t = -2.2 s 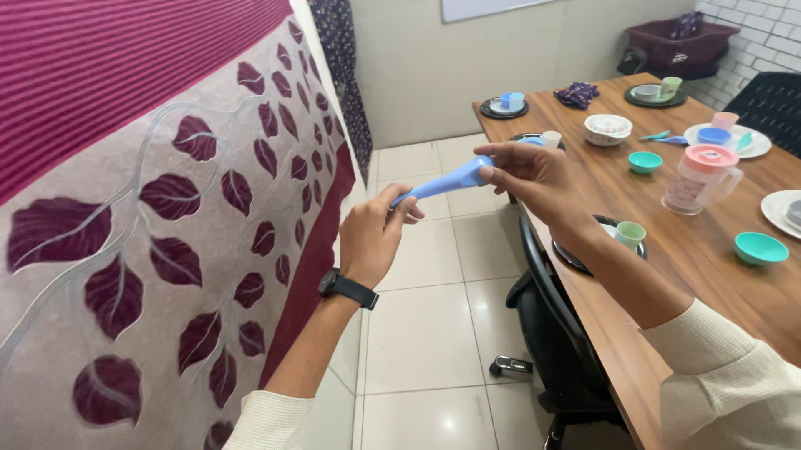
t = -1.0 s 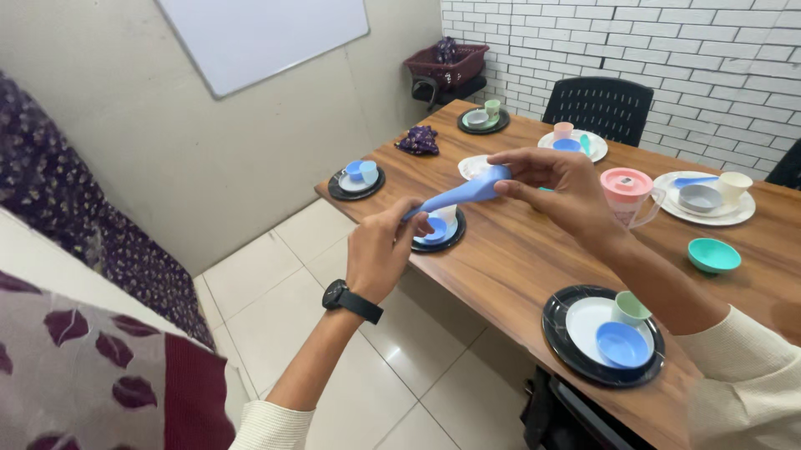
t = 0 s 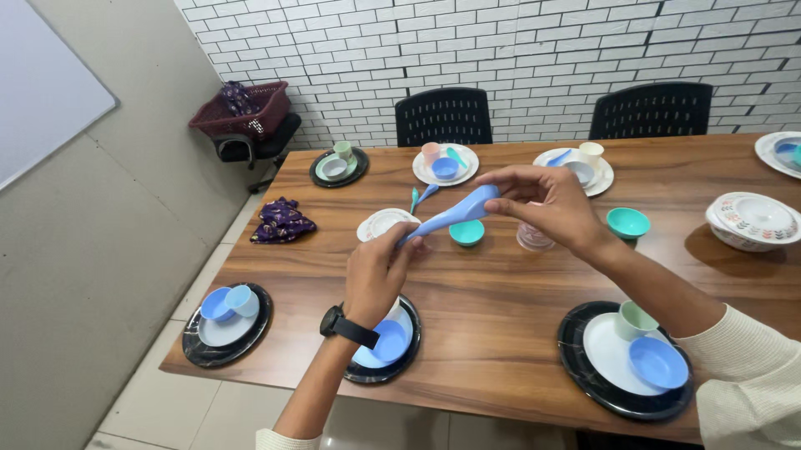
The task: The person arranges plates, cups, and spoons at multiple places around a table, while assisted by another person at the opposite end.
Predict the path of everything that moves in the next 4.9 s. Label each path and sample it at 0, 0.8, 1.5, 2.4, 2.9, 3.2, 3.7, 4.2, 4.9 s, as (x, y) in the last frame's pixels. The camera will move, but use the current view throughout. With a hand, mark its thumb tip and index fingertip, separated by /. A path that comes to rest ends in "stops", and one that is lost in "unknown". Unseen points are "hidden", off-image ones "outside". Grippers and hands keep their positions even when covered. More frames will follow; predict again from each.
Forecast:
blue plastic spoon: (456, 212) (366, 280) (380, 306) (390, 305) (390, 305) (390, 305) (390, 305) hidden hidden
left hand: (417, 237)/(419, 228) (349, 295)/(348, 291) (366, 320)/(365, 315) (347, 298)/(348, 292) (305, 170)/(294, 153) (306, 137)/(286, 106) (448, 144)/(438, 89) outside unknown
right hand: (490, 207)/(481, 181) (369, 261)/(366, 253) (381, 286)/(379, 280) (372, 256)/(370, 250) (350, 142)/(348, 124) (400, 105)/(409, 71) (633, 114)/(670, 63) unknown

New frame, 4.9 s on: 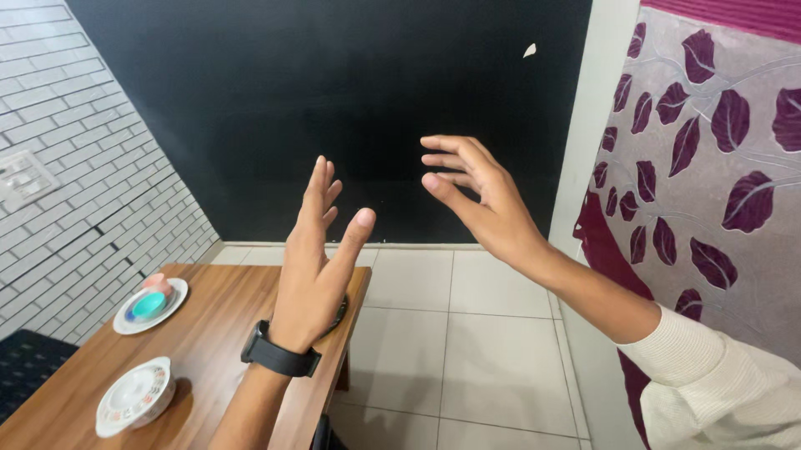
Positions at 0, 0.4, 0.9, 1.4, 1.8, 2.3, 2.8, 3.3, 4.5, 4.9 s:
left hand: (365, 215)/(317, 157) (330, 128)/(303, 92) (374, 98)/(359, 76) (387, 76)/(370, 66) (359, 70)/(343, 63) (328, 62)/(308, 60) (282, 50)/(258, 51) (228, 57)/(201, 60) (79, 79)/(48, 85) (54, 83)/(22, 91)
right hand: (423, 178)/(421, 141) (390, 95)/(392, 71) (409, 72)/(411, 60) (426, 45)/(422, 45) (390, 48)/(383, 49) (354, 45)/(345, 46) (310, 37)/(300, 39) (250, 44)/(237, 49) (107, 58)/(91, 64) (67, 65)/(50, 71)

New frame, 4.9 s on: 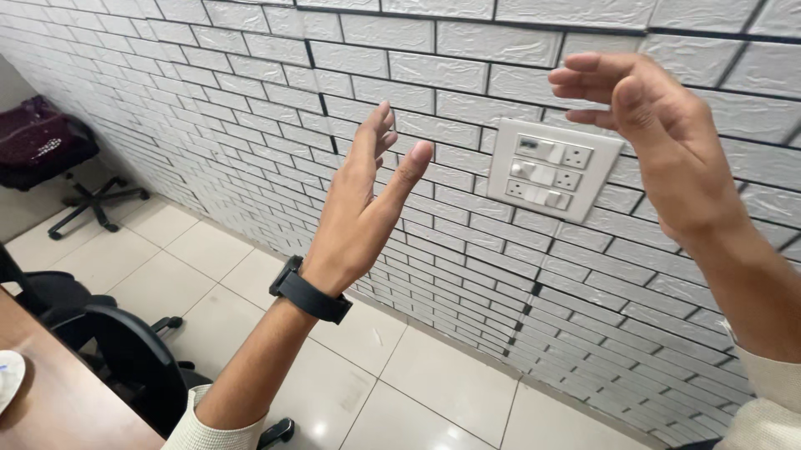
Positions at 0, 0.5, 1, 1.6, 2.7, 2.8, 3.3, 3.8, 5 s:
left hand: (426, 154)/(384, 107) (257, 99)/(236, 77) (118, 81)/(99, 79) outside outside outside outside outside outside
right hand: (630, 88)/(570, 68) (369, 18)/(358, 6) (177, 29)/(170, 13) outside outside outside outside outside outside

